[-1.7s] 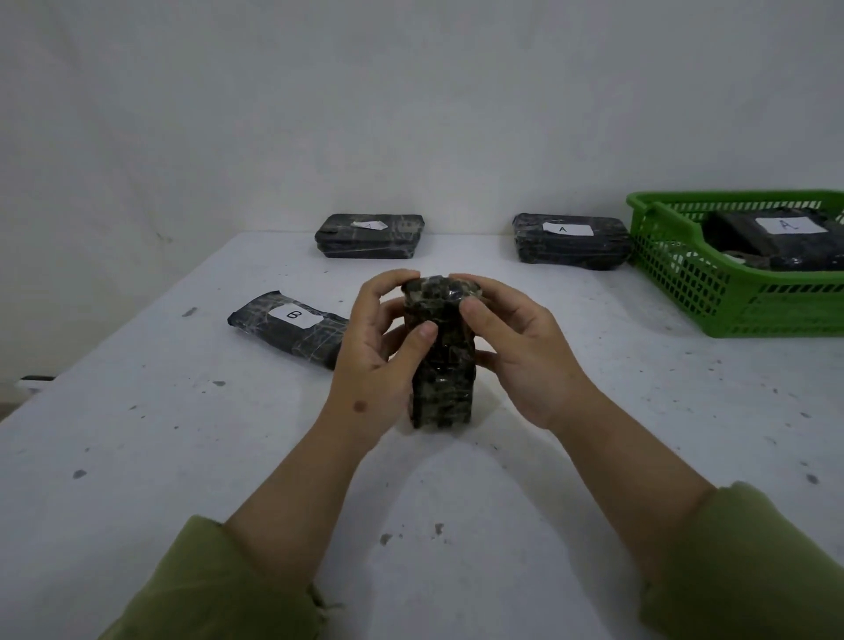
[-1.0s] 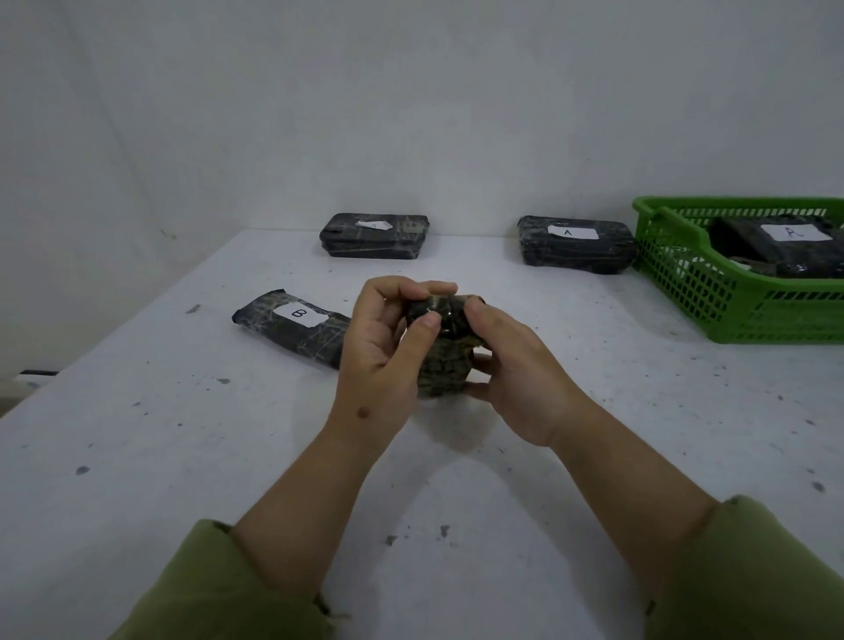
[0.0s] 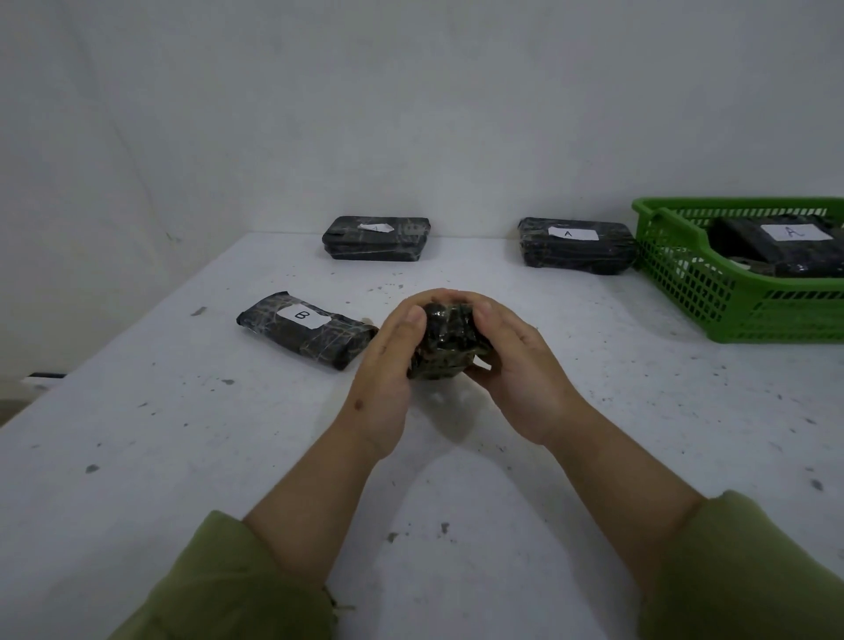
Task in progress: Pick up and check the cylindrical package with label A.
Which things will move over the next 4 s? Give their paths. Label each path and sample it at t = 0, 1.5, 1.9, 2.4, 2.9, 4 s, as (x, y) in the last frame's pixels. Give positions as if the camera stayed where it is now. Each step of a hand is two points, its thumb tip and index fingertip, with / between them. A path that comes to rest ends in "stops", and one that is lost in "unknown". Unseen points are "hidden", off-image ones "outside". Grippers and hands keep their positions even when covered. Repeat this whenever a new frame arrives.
cylindrical black package labeled A: (447, 340) (432, 336) (464, 341) (464, 345) (465, 341) (462, 335)
left hand: (423, 310)/(460, 302) (422, 318)/(378, 286) (399, 312)/(410, 310) (415, 322)/(425, 318) (431, 335)/(428, 313) (434, 332)/(418, 308)
right hand: (468, 306)/(437, 300) (468, 325)/(456, 304) (500, 304)/(482, 301) (495, 308)/(493, 312) (482, 319)/(488, 311) (472, 343)/(480, 304)

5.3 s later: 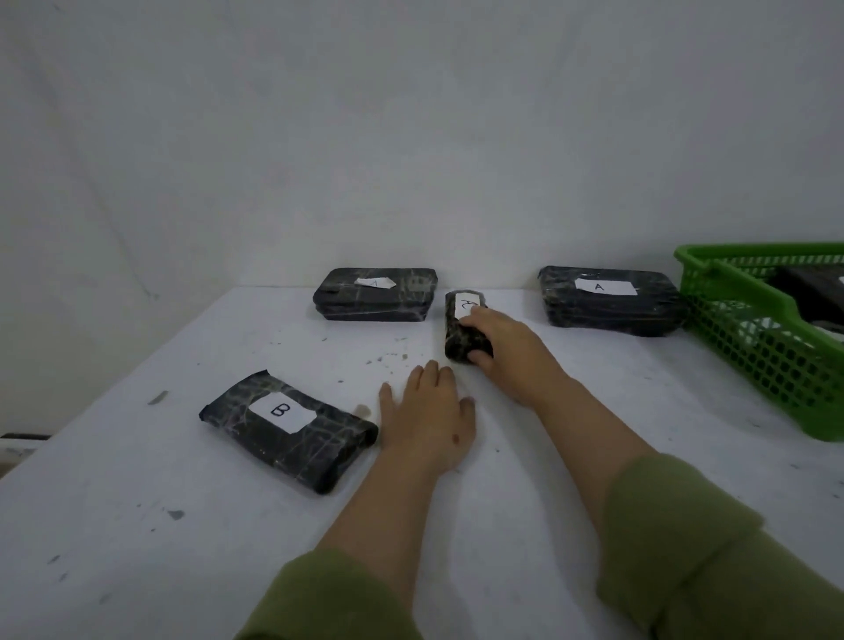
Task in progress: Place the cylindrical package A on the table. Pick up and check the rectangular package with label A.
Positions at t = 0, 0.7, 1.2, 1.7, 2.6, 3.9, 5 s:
cylindrical black package labeled A: (467, 323) (464, 304) stops
rectangular black package labeled A: (611, 300) (616, 298) (600, 338) (582, 430) (540, 466) (550, 429) (549, 427)
left hand: (464, 391)/(447, 370) (465, 392)/(445, 356) (487, 371)/(477, 359) (480, 431)/(460, 390) (433, 411)/(420, 397) (462, 420)/(436, 399) (476, 415)/(468, 372)
right hand: (471, 351)/(459, 316) (529, 303)/(539, 269) (562, 365)/(553, 349) (582, 433)/(596, 367) (623, 426)/(666, 399) (651, 458)/(615, 414) (603, 424)/(612, 367)

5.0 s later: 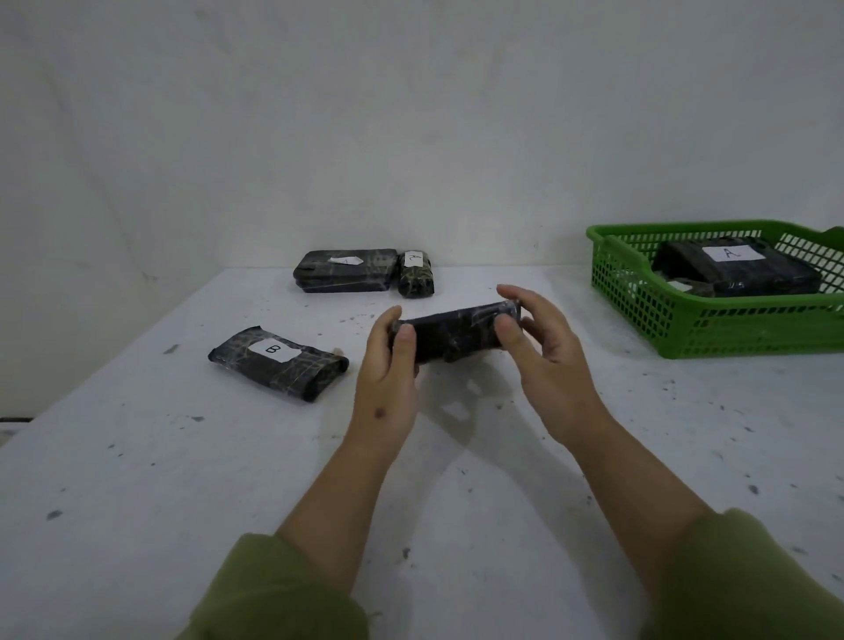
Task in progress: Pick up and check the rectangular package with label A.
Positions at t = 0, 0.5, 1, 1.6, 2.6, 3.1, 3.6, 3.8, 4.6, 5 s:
rectangular black package labeled A: (456, 331) (469, 324) (462, 341) (445, 347) (444, 344) (446, 348) (461, 343) (460, 341) (472, 332) (448, 331)
left hand: (409, 325)/(408, 304) (417, 317)/(393, 286) (423, 321)/(406, 304) (414, 321)/(407, 291) (413, 320)/(355, 279) (401, 334)/(382, 304) (386, 325)/(387, 300) (388, 327)/(382, 304) (456, 344)/(435, 313) (399, 337)/(398, 312)
right hand: (484, 322)/(492, 289) (514, 304)/(510, 303) (495, 310)/(502, 270) (477, 343)/(473, 312) (487, 367)/(478, 299) (489, 336)/(486, 322) (518, 329)/(512, 297) (512, 325)/(509, 309) (480, 346)/(515, 300) (469, 366)/(477, 319)

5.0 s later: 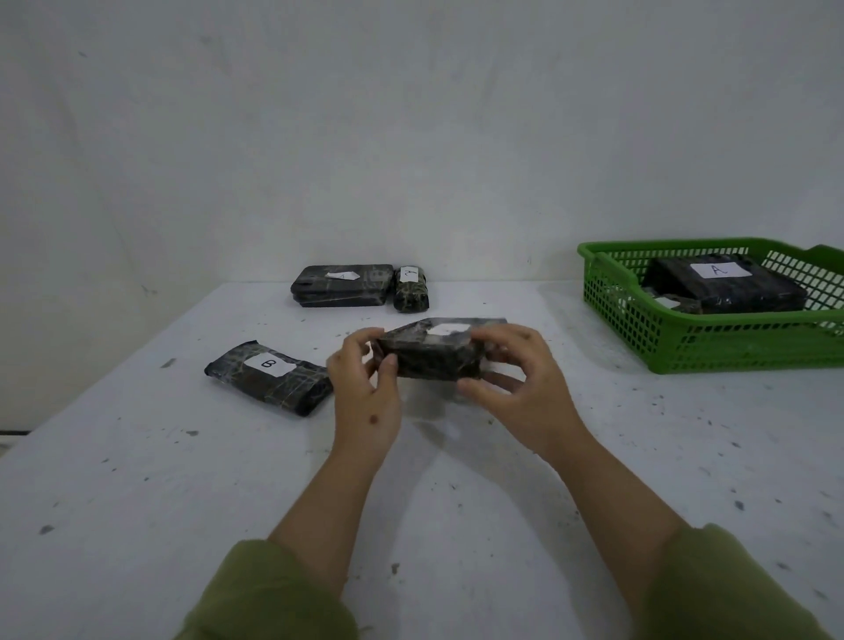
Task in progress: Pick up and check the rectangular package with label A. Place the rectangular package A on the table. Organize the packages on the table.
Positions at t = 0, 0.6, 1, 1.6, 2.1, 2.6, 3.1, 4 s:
rectangular black package labeled A: (439, 347) (482, 344) (500, 301) (479, 281) stops
flat black package labeled B: (270, 376) (270, 376) (270, 376) (270, 376) (270, 376) (278, 377) (334, 330) (332, 317)
left hand: (391, 352)/(390, 328) (451, 364)/(430, 333) (472, 368)/(440, 333) (472, 369)/(440, 333) (449, 351)/(434, 325) (263, 356)/(255, 355) (334, 352)/(314, 324) (338, 343)/(317, 312)
right hand: (460, 382)/(467, 336) (488, 363)/(484, 337) (496, 314)/(496, 300) (469, 300)/(473, 272) (451, 296)/(455, 269) (289, 392)/(292, 350) (381, 354)/(359, 312) (372, 322)/(376, 288)

